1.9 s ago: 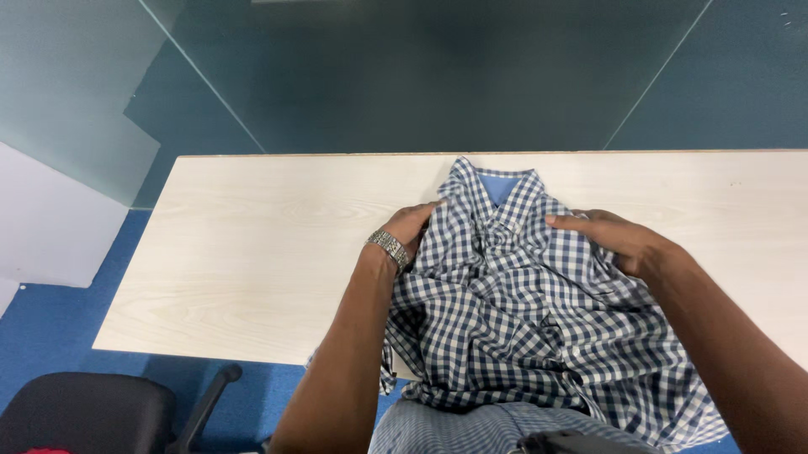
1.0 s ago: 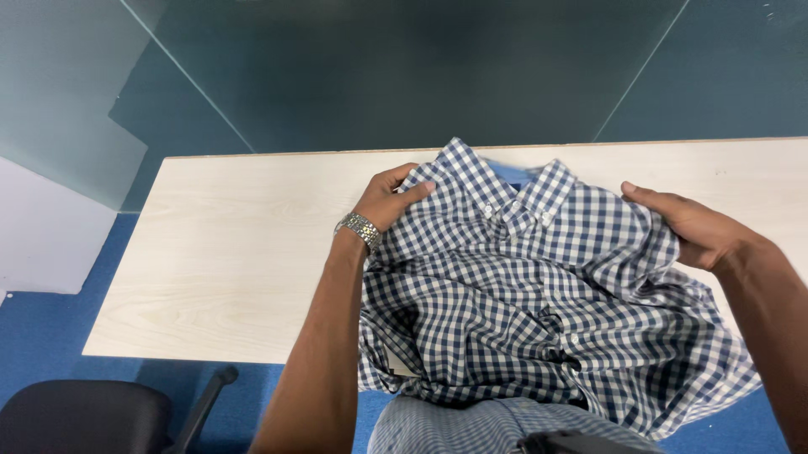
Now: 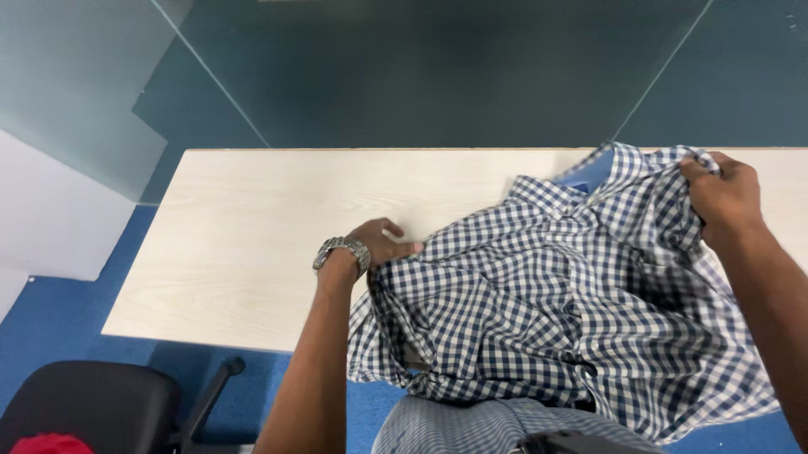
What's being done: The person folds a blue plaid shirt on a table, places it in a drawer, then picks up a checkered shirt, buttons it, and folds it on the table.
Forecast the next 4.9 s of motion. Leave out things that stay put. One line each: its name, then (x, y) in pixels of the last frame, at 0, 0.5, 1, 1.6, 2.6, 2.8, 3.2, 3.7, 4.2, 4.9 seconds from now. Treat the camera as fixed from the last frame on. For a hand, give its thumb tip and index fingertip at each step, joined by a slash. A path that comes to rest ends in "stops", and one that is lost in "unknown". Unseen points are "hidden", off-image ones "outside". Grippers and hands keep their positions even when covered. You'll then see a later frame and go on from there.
blue and white checkered shirt: (562, 290) (575, 292) (575, 275) (581, 278) (579, 289) (574, 291) (579, 293) (576, 292) stops
left hand: (423, 253)/(398, 237) (382, 346)/(372, 322) (433, 164)/(439, 177) (479, 260)/(459, 247) (525, 208)/(485, 186) (547, 212)/(502, 180) (539, 228)/(525, 218) (525, 211)/(515, 214) (518, 208)/(508, 196) (515, 194)/(513, 195)
right hand: (687, 164)/(695, 161) (681, 151)/(709, 134) (478, 289)/(482, 248) (613, 145)/(570, 171) (569, 208)/(599, 240) (572, 201)/(595, 233) (563, 219)/(579, 238) (558, 216)/(578, 228) (552, 202)/(550, 205) (539, 198)/(545, 217)

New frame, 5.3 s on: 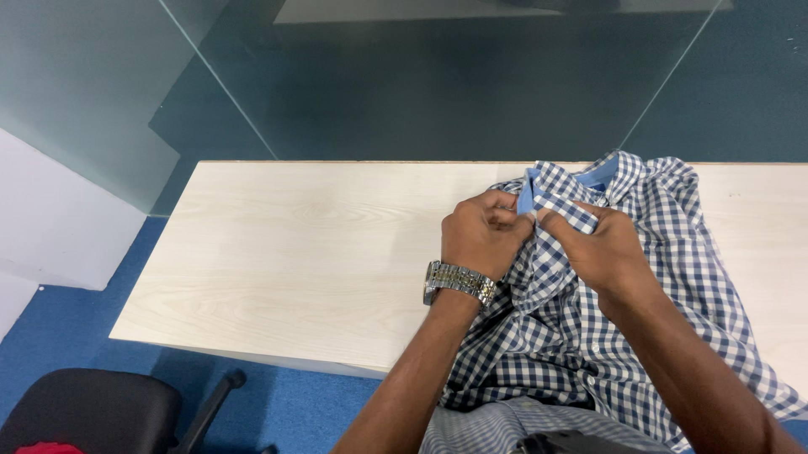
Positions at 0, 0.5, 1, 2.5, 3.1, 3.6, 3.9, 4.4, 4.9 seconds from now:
blue and white checkered shirt: (591, 305) (588, 311) (597, 309) (580, 311) (589, 302) (588, 315) (564, 302) (575, 297) (554, 280)
left hand: (531, 219)/(524, 211) (536, 236)/(532, 219) (536, 266)/(525, 250) (523, 239)/(520, 228) (448, 262)/(450, 237) (610, 320)/(569, 287) (532, 248)/(514, 234) (551, 220)/(504, 218) (553, 205)/(544, 211)
right hand: (545, 222)/(558, 223) (552, 231)/(562, 252) (541, 259)/(532, 228) (536, 234)/(529, 224) (707, 338)/(772, 344) (610, 253)/(628, 264) (616, 322)/(606, 304) (650, 240)/(627, 250) (602, 279)/(620, 237)

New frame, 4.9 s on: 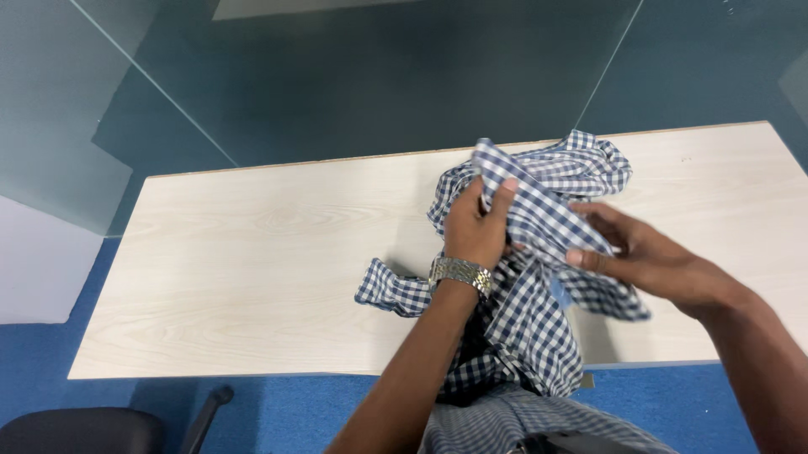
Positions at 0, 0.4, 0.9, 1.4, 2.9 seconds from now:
blue and white checkered shirt: (524, 259) (523, 256) (520, 274) (520, 258) (521, 265)
left hand: (515, 184)/(509, 191) (472, 171)/(430, 175) (586, 225)/(577, 194) (566, 292)/(560, 241) (542, 235)/(531, 221)
right hand: (569, 252)/(584, 209) (606, 223)/(591, 246) (613, 178)/(572, 208) (599, 203)/(591, 227) (559, 224)/(558, 227)

